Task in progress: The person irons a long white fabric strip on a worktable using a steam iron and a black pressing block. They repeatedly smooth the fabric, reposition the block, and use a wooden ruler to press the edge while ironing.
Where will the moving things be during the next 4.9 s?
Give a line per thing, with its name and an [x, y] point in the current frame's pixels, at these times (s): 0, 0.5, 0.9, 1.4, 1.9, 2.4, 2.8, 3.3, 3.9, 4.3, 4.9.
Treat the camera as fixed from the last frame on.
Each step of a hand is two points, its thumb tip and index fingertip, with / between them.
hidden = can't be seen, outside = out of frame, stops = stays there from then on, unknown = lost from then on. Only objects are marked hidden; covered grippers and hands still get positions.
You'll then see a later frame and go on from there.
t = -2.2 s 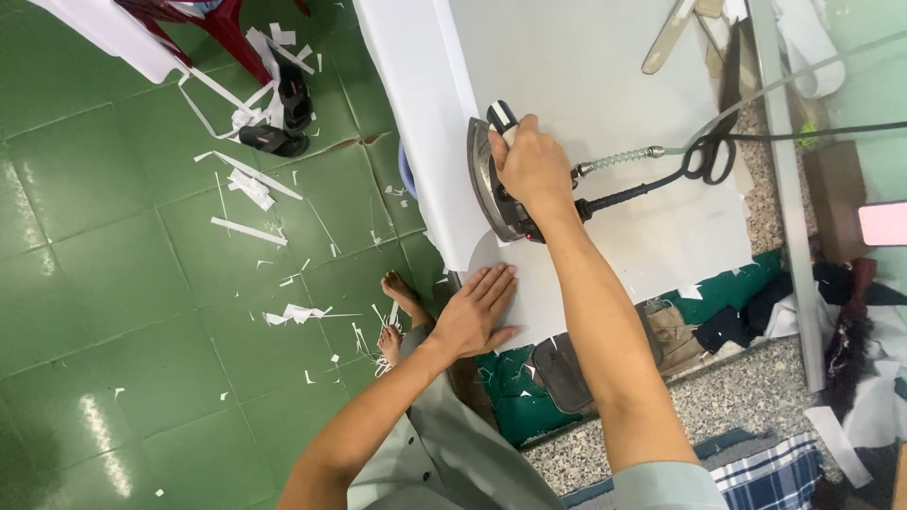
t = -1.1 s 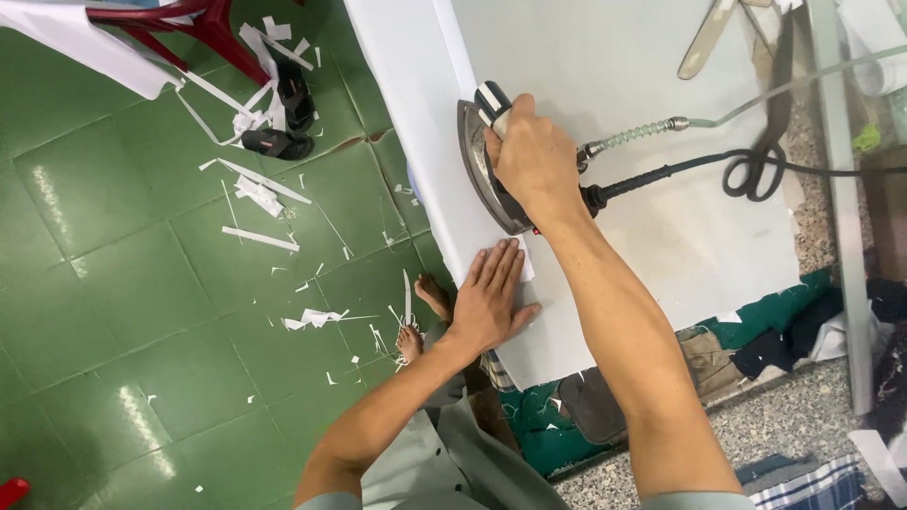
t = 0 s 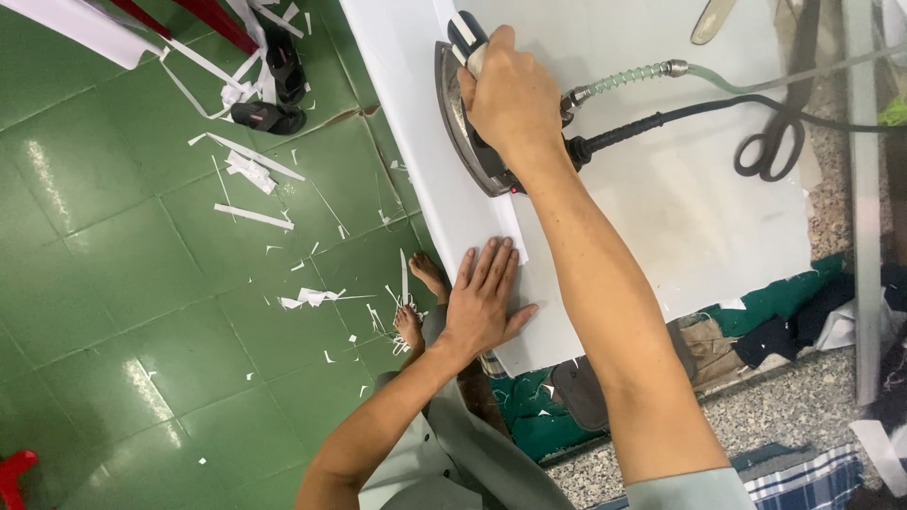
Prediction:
steam iron: [485, 116] [486, 120] [508, 176] [527, 227] [536, 216] [549, 213] [549, 215] [529, 186] [505, 78] [501, 65] [484, 9]
left hand: [537, 306]/[517, 250] [538, 309]/[520, 255] [536, 324]/[523, 273] [451, 317]/[454, 296] [430, 171]/[431, 127] [445, 135]/[467, 88] [444, 133]/[468, 90] [445, 129]/[467, 85] [412, 36]/outside [413, 27]/outside outside
right hand: [468, 70]/[494, 68] [471, 75]/[497, 71] [493, 137]/[520, 137] [513, 196]/[550, 191] [515, 193]/[547, 191] [519, 207]/[549, 199] [519, 209]/[548, 202] [500, 185]/[531, 174] [465, 65]/[505, 72] [455, 58]/[502, 61] [439, 0]/[488, 8]

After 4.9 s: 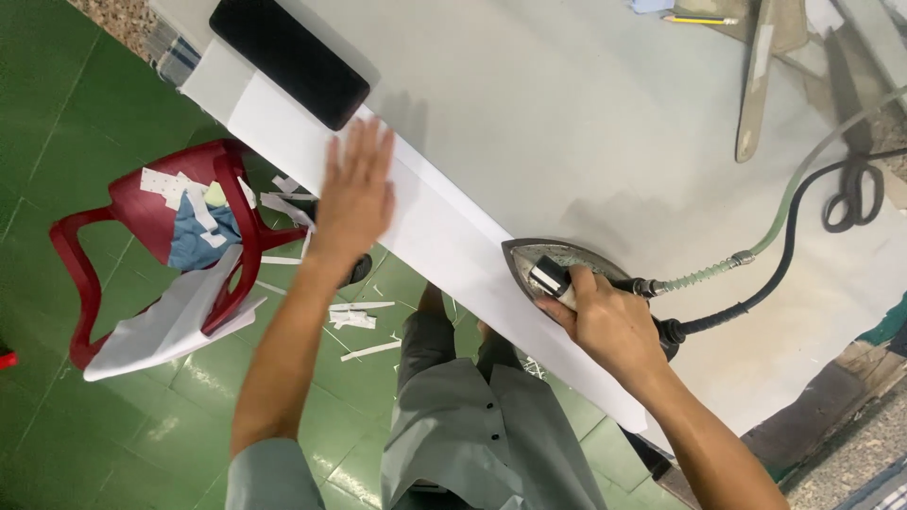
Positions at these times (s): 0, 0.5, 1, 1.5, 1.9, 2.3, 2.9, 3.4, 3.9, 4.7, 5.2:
steam iron: [578, 289] [581, 289] [640, 356] [719, 412] [760, 349] [755, 344] [595, 297] [535, 245] [522, 230] [522, 217] [499, 197]
black pressing block: [289, 60] [315, 73] [510, 246] [570, 303] [652, 364] [662, 373] stops
left hand: [387, 182]/[395, 132] [343, 117]/[361, 40] [522, 287]/[566, 253] [584, 340]/[628, 320] [678, 397]/[707, 389] [610, 372]/[622, 335] [482, 258]/[464, 206] [451, 229]/[432, 175] [421, 206]/[404, 149] [419, 195]/[409, 148] [401, 187]/[386, 133]
right hand: [544, 305]/[575, 277] [544, 305]/[566, 270] [618, 359]/[637, 343] [703, 416]/[723, 396] [755, 333]/[789, 315] [754, 321]/[782, 296] [574, 305]/[596, 272] [510, 253]/[535, 227] [493, 239]/[517, 212] [496, 225]/[523, 198] [469, 209]/[498, 176]

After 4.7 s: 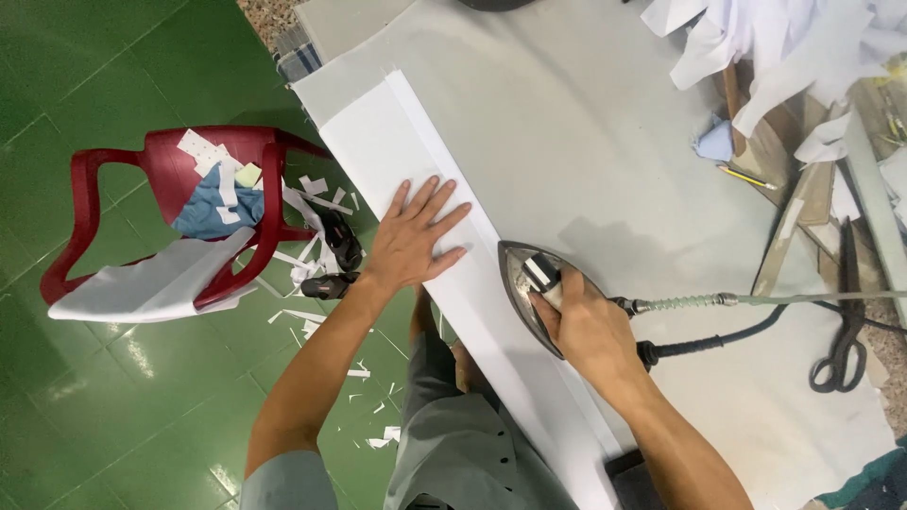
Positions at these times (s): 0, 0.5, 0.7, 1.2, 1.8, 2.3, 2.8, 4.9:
steam iron: [561, 300] [548, 278] [549, 277] [525, 244] [522, 238] [507, 212] [579, 274] [672, 288]
left hand: [467, 249]/[474, 205] [455, 236]/[457, 186] [455, 231]/[460, 185] [416, 174]/[404, 126] [430, 194]/[436, 149] [427, 190]/[421, 128] [422, 189]/[418, 127] outside
right hand: [537, 300]/[565, 283] [518, 278]/[549, 257] [521, 280]/[551, 259] [498, 240]/[529, 220] [491, 234]/[523, 215] [462, 192]/[496, 193] [548, 258]/[575, 260] [682, 245]/[714, 272]

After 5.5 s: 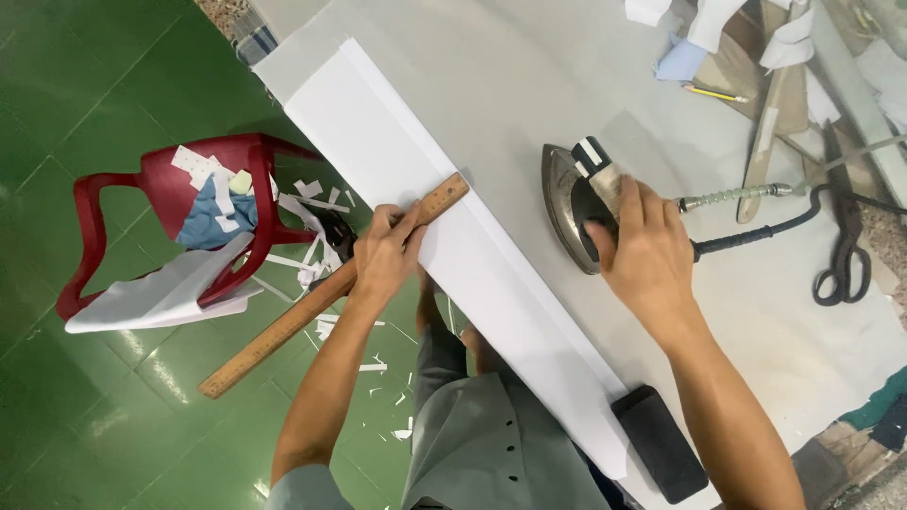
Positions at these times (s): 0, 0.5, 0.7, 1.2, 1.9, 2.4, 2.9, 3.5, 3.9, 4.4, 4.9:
steam iron: [598, 207] [597, 208] [597, 208] [597, 208] [597, 208] [597, 208] [597, 208] [597, 208] [597, 208] [643, 295] [612, 353]
wooden ruler: [337, 285] [338, 282] [338, 280] [340, 278] [380, 331] [380, 329] [381, 330] [420, 114] [525, 46] [607, 121] [607, 121]
left hand: [420, 226]/[416, 205] [423, 225]/[419, 201] [423, 223]/[420, 200] [423, 222]/[421, 201] [468, 286]/[466, 264] [472, 287]/[471, 269] [471, 287]/[471, 270] [543, 148]/[584, 136] [599, 162]/[632, 136] [509, 319]/[513, 277] [519, 319]/[522, 274]
right hand: [592, 227]/[628, 182] [632, 250]/[631, 208] [633, 249]/[632, 207] [629, 247]/[632, 207] [613, 251]/[634, 218] [625, 240]/[631, 208] [625, 240]/[630, 208] [681, 304]/[685, 277] [644, 332]/[689, 299] [632, 286]/[659, 259] [580, 360]/[599, 323]

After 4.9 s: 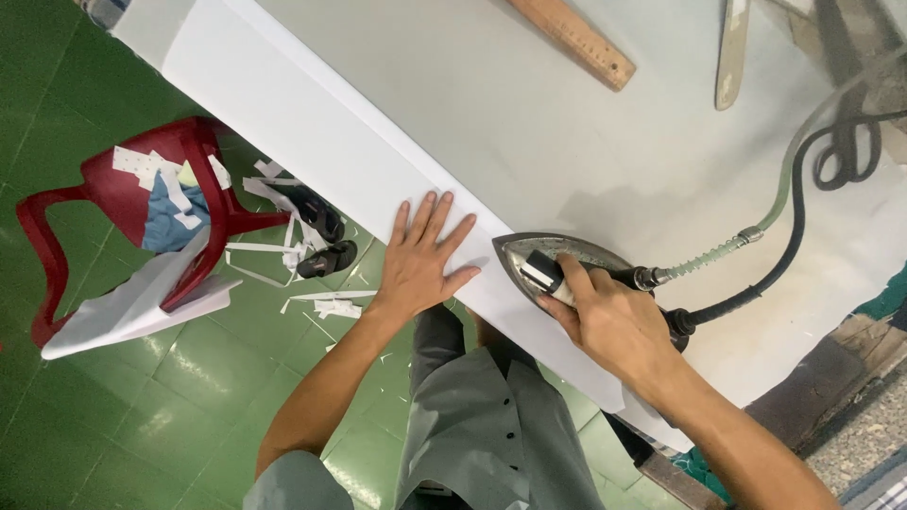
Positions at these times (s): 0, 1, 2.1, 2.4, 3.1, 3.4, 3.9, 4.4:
steam iron: [581, 286] [533, 227] [503, 203] [503, 203] [507, 196] [516, 202] [464, 164] [465, 159]
black pressing block: [655, 407] [655, 407] [648, 361] [595, 306] [578, 305] stops
left hand: [482, 267]/[476, 216] [445, 225]/[426, 168] [377, 167]/[326, 111] [379, 165]/[331, 110] [374, 166]/[360, 107] [381, 169]/[368, 109] [370, 156]/[361, 104] [332, 126]/[311, 66]
right hand: [548, 300]/[563, 256] [501, 235]/[531, 207] [624, 382]/[658, 342] [581, 335]/[594, 309] [481, 223]/[492, 175] [476, 212]/[496, 171] [418, 157]/[445, 128] [409, 158]/[436, 114]

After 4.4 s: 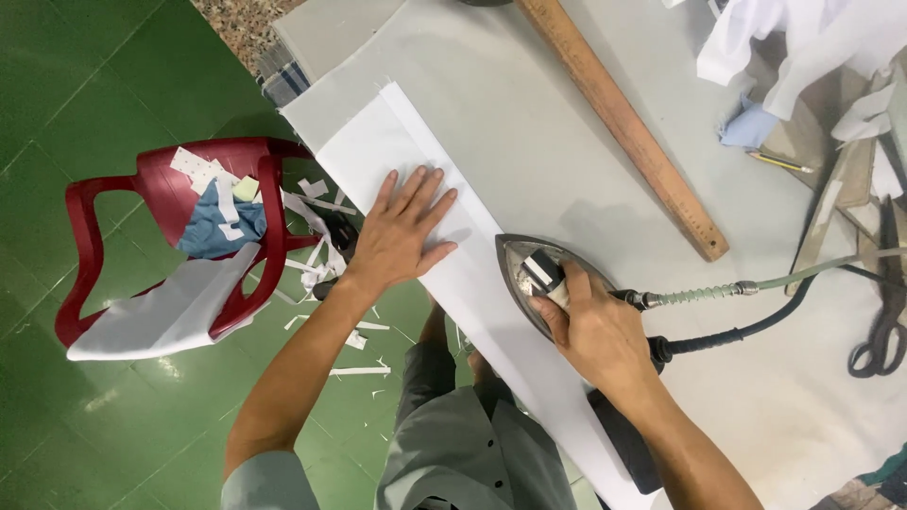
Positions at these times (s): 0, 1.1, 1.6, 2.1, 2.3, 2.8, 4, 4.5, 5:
steam iron: [567, 293] [525, 231] [526, 231] [508, 208] [502, 204] [504, 206] [464, 147] stops
left hand: [459, 240]/[459, 190] [355, 120]/[322, 78] [435, 201]/[436, 151] [422, 183]/[413, 129] [349, 123]/[312, 76] [405, 171]/[394, 116] [404, 159]/[370, 88] [497, 192]/[401, 149] [586, 456]/[630, 410]
right hand: [538, 302]/[568, 266] [487, 225]/[525, 206] [486, 225]/[524, 205] [470, 195]/[505, 178] [472, 219]/[496, 169] [478, 229]/[499, 172] [404, 118]/[452, 103] [406, 115]/[447, 104] [405, 104]/[442, 95]

